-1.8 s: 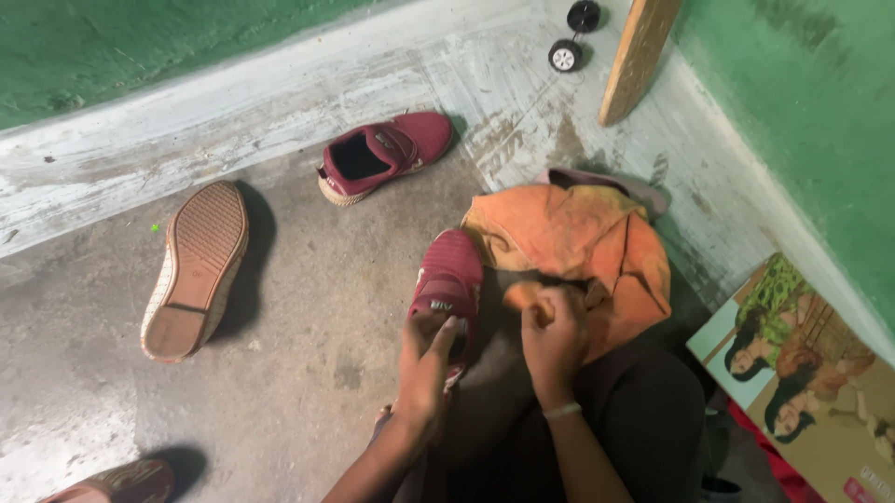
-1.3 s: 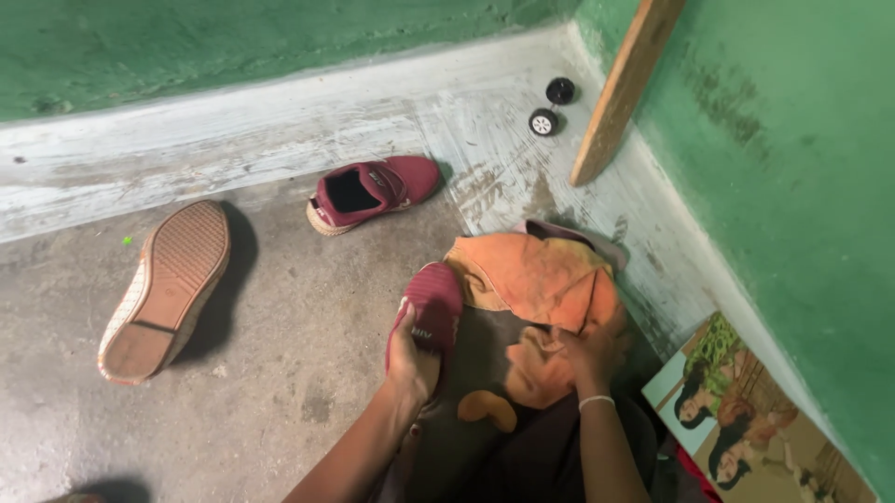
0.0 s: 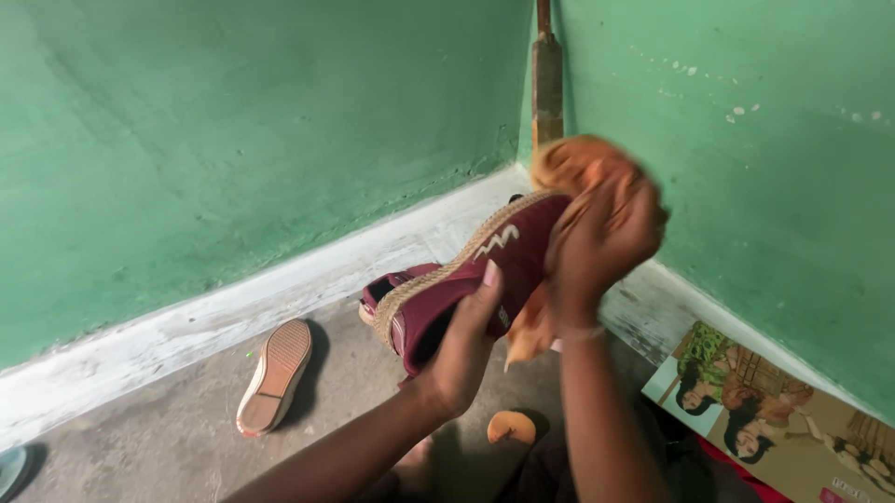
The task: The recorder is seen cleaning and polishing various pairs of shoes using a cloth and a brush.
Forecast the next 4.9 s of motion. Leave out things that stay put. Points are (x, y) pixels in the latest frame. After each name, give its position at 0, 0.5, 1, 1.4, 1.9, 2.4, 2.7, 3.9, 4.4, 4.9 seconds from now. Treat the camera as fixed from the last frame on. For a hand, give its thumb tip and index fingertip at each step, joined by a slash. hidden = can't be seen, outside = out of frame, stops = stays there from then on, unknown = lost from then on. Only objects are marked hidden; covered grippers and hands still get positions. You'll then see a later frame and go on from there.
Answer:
maroon slip-on sneaker: (468, 279) (355, 169) (350, 169) (360, 195) (295, 169) (290, 187) (318, 221) (366, 331) (387, 343) (387, 337)
orange cloth: (587, 189) (577, 249) (456, 263) (437, 357) (475, 357) (487, 328) (494, 241) (464, 318) (470, 347) (474, 337)
left hand: (483, 263)/(529, 261) (378, 249)/(451, 233) (354, 251)/(390, 228) (341, 268)/(385, 245) (376, 293)/(424, 277) (381, 288)/(428, 273) (391, 287)/(431, 269) (457, 401)/(469, 371) (453, 427)/(464, 412) (458, 409)/(461, 401)
right hand: (613, 178)/(618, 174) (620, 211)/(615, 185) (455, 214)/(465, 165) (441, 364)/(440, 334) (464, 374)/(470, 346) (478, 374)/(486, 347) (491, 262)/(481, 256) (473, 344)/(461, 329) (484, 379)/(473, 360) (482, 369)/(481, 348)

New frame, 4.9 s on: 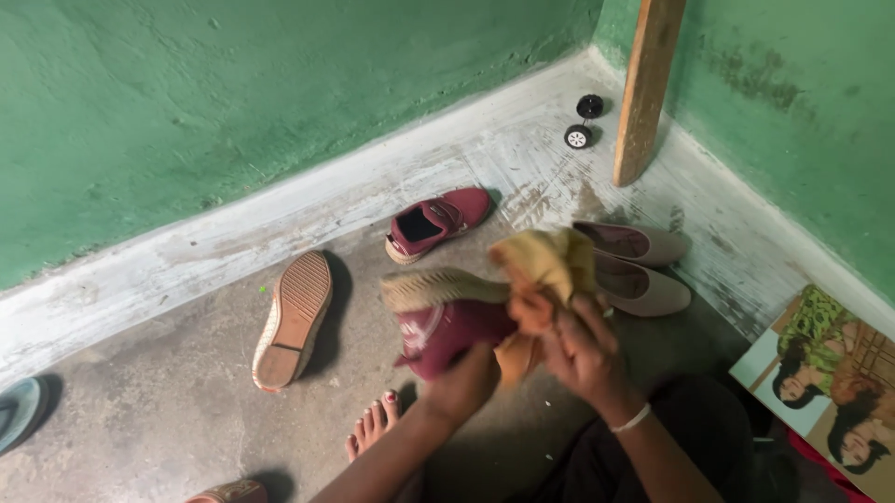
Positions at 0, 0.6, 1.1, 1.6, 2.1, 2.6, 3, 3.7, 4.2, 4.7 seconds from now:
maroon slip-on sneaker: (450, 319) (487, 274) (476, 252) stops
orange cloth: (540, 286) (581, 339) (577, 338) (579, 343) (584, 336) (583, 336) (584, 334) (515, 326) (529, 330) (536, 327)
orange embroidered flat shoe: (292, 320) (292, 320) (292, 320) (310, 307) (445, 294) (474, 352) (473, 347) (469, 382) (476, 382) (481, 379)
left hand: (502, 355)/(505, 346) (470, 258)/(474, 255) (406, 281)/(397, 271) (342, 353)/(286, 324) (390, 336)/(434, 336) (430, 371)/(418, 357) (475, 409)/(474, 365) (465, 420)/(465, 380) stops
right hand: (548, 328)/(549, 303) (583, 315)/(592, 294) (583, 314)/(594, 295) (581, 317)/(591, 296) (593, 314)/(604, 292) (595, 312)/(608, 290) (597, 307)/(610, 287) (506, 342)/(496, 312) (515, 343)/(505, 319) (526, 336)/(526, 322)

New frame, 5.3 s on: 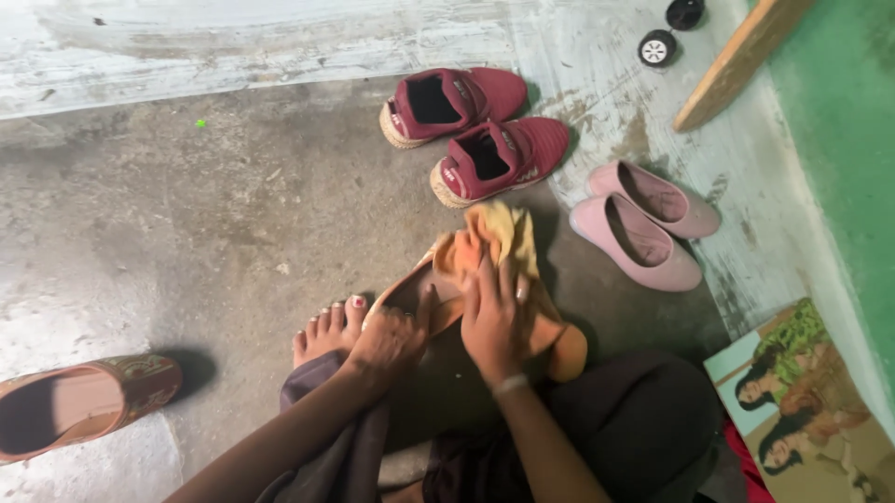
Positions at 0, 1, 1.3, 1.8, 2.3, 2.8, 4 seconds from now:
orange cloth: (496, 254) (489, 244) (489, 262) (480, 268) (460, 285) (492, 259) (477, 238)
orange embroidered flat shoe: (424, 291) (429, 286) (425, 284) (424, 280) (436, 264) (442, 315) (430, 303)
left hand: (416, 329)/(423, 287) (417, 328)/(423, 284) (418, 328)/(421, 285) (424, 328)/(417, 296) (436, 324)/(438, 308) (410, 299)/(403, 321) (369, 301)/(353, 293)
right hand: (475, 274)/(488, 241) (490, 265)/(489, 246) (482, 285)/(477, 250) (468, 296)/(462, 262) (464, 309)/(470, 288) (467, 304)/(478, 258) (477, 256)/(482, 227)

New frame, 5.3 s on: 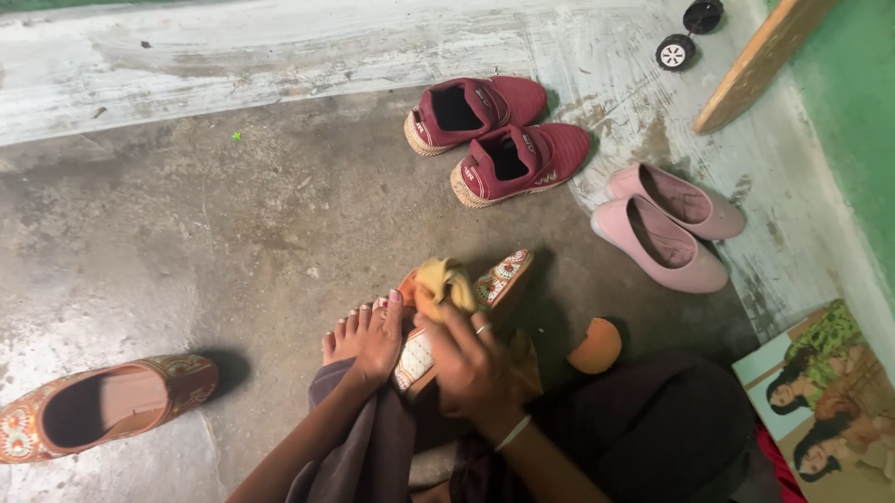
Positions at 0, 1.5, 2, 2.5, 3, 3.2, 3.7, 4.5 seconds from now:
orange cloth: (447, 293) (474, 281) (469, 284) (464, 274) (468, 274) (455, 281) (628, 272) (551, 332)
orange embroidered flat shoe: (454, 321) (456, 329) (450, 332) (442, 330) (442, 331) (435, 333) (476, 273) (474, 315)
left hand: (398, 299)/(380, 297) (417, 305)/(396, 299) (411, 302)/(420, 333) (410, 303)/(418, 326) (413, 297)/(419, 327) (411, 297)/(416, 316) (438, 239)/(476, 220) (447, 234)/(465, 211)
right hand: (453, 329)/(441, 303) (485, 311)/(472, 288) (484, 313)/(472, 293) (476, 311)/(471, 285) (471, 309)/(464, 284) (465, 313)/(456, 288) (664, 262)/(692, 242) (561, 282)/(585, 243)

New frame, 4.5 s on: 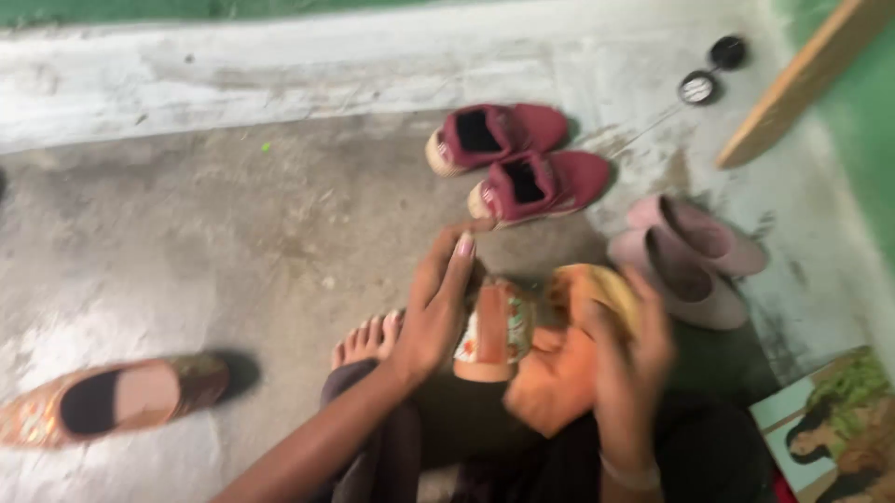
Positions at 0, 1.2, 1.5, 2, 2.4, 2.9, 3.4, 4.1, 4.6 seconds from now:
orange cloth: (571, 349) (474, 302) (476, 405) (459, 371) (471, 339) (470, 313) (509, 295) (465, 299) (480, 296)
orange embroidered flat shoe: (495, 326) (449, 311) (463, 292) (460, 306) (464, 292) (445, 312) (414, 307) (431, 319) (424, 313)
left hand: (474, 244)/(492, 223) (449, 246)/(442, 209) (469, 256)/(471, 223) (462, 253)/(461, 217) (436, 244)/(431, 206) (435, 246)/(436, 215) (380, 251)/(386, 226) (376, 259)/(396, 280) (393, 259)/(402, 280)
right hand: (584, 300)/(610, 263) (458, 329)/(465, 289) (471, 276)/(470, 243) (472, 318)/(467, 276) (464, 378)/(460, 350) (474, 339)/(467, 292) (453, 290)/(439, 261) (445, 329)/(442, 281) (474, 316)/(468, 300)

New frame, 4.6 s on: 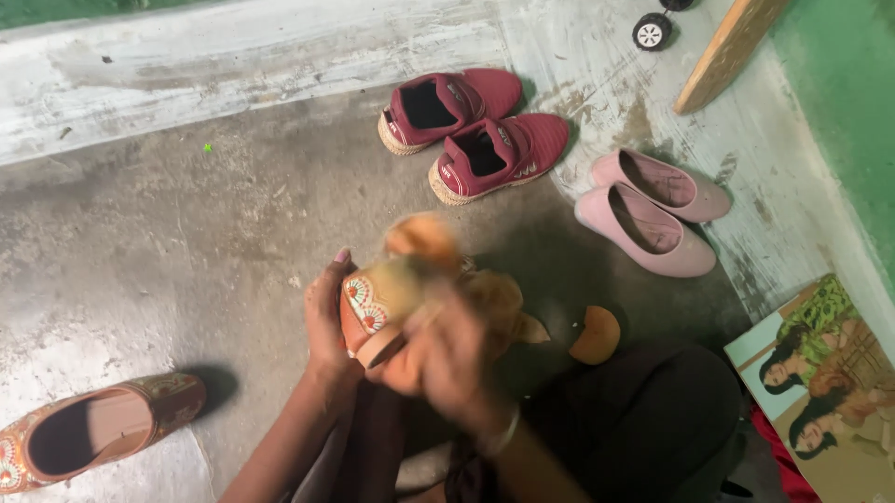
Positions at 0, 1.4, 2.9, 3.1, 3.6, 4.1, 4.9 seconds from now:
orange cloth: (434, 286) (430, 295) (471, 295) (440, 279) (467, 292) (462, 284) (419, 277)
orange embroidered flat shoe: (383, 310) (392, 295) (405, 299) (393, 309) (406, 302) (401, 307) (387, 315)
left hand: (342, 260)/(356, 280) (353, 266)/(358, 282) (343, 259)/(354, 284) (346, 261)/(359, 283) (346, 262)/(376, 281) (344, 264)/(357, 289) (341, 265)/(367, 279)
right hand: (430, 307)/(423, 292) (402, 321)/(402, 302) (482, 256)/(482, 263) (421, 278)/(431, 268) (468, 258)/(467, 244) (462, 264)/(458, 244) (430, 283)/(431, 279)

